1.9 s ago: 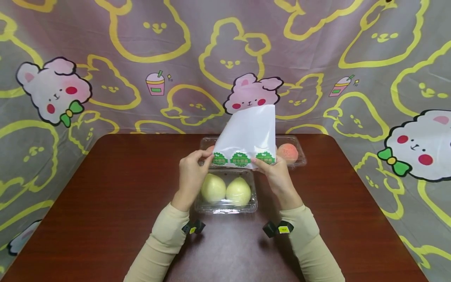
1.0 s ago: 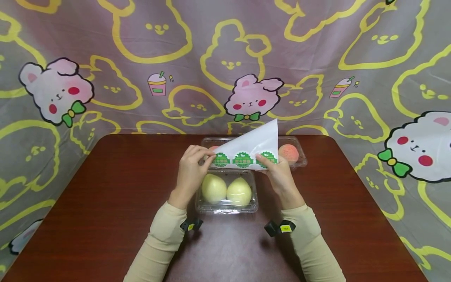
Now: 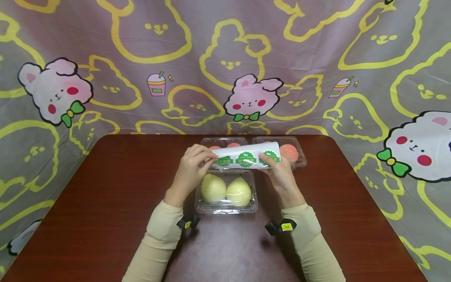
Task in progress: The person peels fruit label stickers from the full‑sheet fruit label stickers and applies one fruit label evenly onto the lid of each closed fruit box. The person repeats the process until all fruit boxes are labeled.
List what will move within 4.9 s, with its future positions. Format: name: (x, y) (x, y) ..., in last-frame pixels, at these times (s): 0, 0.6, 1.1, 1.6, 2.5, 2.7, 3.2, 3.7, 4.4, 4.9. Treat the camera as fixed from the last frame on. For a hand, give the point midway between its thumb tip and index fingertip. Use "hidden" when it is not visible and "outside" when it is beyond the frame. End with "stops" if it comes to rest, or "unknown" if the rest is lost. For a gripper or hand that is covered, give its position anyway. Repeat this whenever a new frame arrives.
white sheet of fruit label stickers: (247, 156) (247, 156) (248, 156) (249, 156) (251, 156) (253, 154) (258, 152) (264, 150) (281, 157) (290, 164)
round green fruit label: (224, 161) (225, 161) (225, 162) (227, 163) (228, 164) (228, 165) (226, 161) (218, 156) (217, 155) (215, 154)
left hand: (217, 159) (218, 160) (218, 160) (219, 162) (221, 165) (221, 165) (219, 162) (211, 157) stops
right hand: (262, 153) (262, 152) (263, 151) (265, 151) (266, 151) (268, 150) (274, 147) (279, 144) (298, 153) unknown

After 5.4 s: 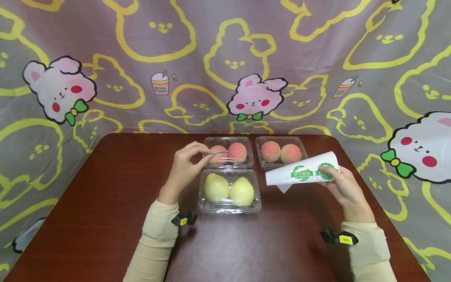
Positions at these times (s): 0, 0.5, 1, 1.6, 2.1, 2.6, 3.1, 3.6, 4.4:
white sheet of fruit label stickers: (303, 171) (296, 185) (293, 190) stops
round green fruit label: (220, 153) (220, 152) (220, 152) (223, 161) (221, 161) (220, 163) (220, 166) (221, 167) (225, 173)
left hand: (212, 155) (212, 155) (213, 155) (216, 162) (215, 162) (214, 162) (216, 163) (217, 164) (220, 170)
right hand: (319, 166) (311, 181) (308, 189) (312, 198) (316, 191) (316, 183) (293, 178) (269, 179) (259, 181)

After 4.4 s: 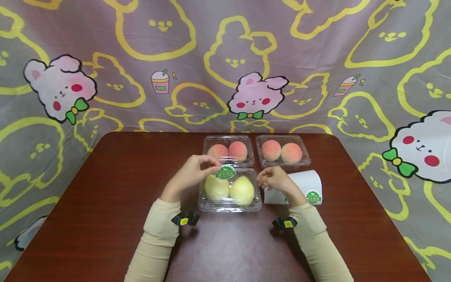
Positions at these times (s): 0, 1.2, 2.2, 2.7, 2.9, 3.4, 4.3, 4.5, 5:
round green fruit label: (225, 172) (229, 183) stops
left hand: (220, 170) (225, 179) stops

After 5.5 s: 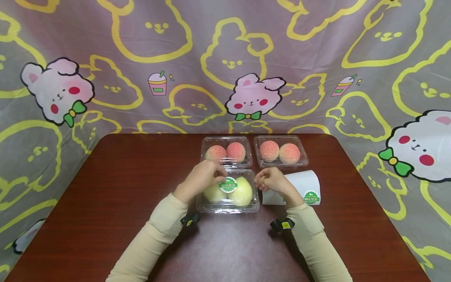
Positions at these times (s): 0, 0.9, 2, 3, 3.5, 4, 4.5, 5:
left hand: (226, 179) (229, 191) (226, 195) (209, 175) (198, 176) (197, 183) (199, 187) (198, 188)

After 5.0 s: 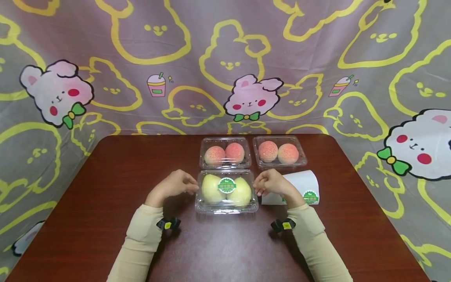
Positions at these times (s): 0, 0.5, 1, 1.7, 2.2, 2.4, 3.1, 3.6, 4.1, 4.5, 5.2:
round green fruit label: (226, 186) (218, 186) (210, 186) (195, 184) (192, 185) (189, 185) (176, 183) (168, 182) (166, 176) stops
clear box of yellow pears: (226, 192) (218, 193) (210, 193) (195, 191) (192, 191) (189, 191) (176, 190) (168, 188) (166, 183) stops
left hand: (197, 189) (189, 189) (182, 189) (168, 186) (165, 187) (161, 187) (147, 187) (139, 187) stops
right hand: (254, 187) (247, 188) (239, 189) (224, 187) (221, 195) (217, 194) (203, 193) (196, 191) (193, 185) (192, 190) (190, 196)

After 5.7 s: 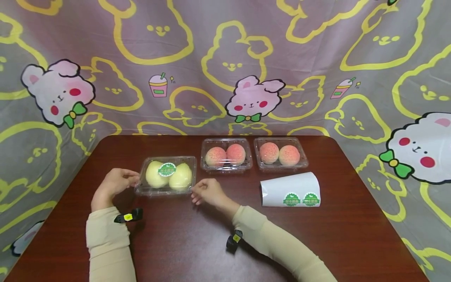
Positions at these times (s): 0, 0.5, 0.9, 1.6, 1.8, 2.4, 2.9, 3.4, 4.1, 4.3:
round green fruit label: (167, 169) (167, 164) (167, 161) (168, 158) (168, 157) (170, 153) stops
clear box of yellow pears: (167, 175) (167, 171) (168, 167) (169, 165) (169, 163) (171, 159) stops
left hand: (138, 180) (139, 174) (139, 170) (140, 176) (140, 173) (141, 169) (141, 168) (140, 167) (140, 162) (147, 160)
right hand: (191, 191) (189, 186) (189, 181) (189, 180) (189, 178) (190, 173) (190, 172) (190, 172) (200, 173) (207, 171)

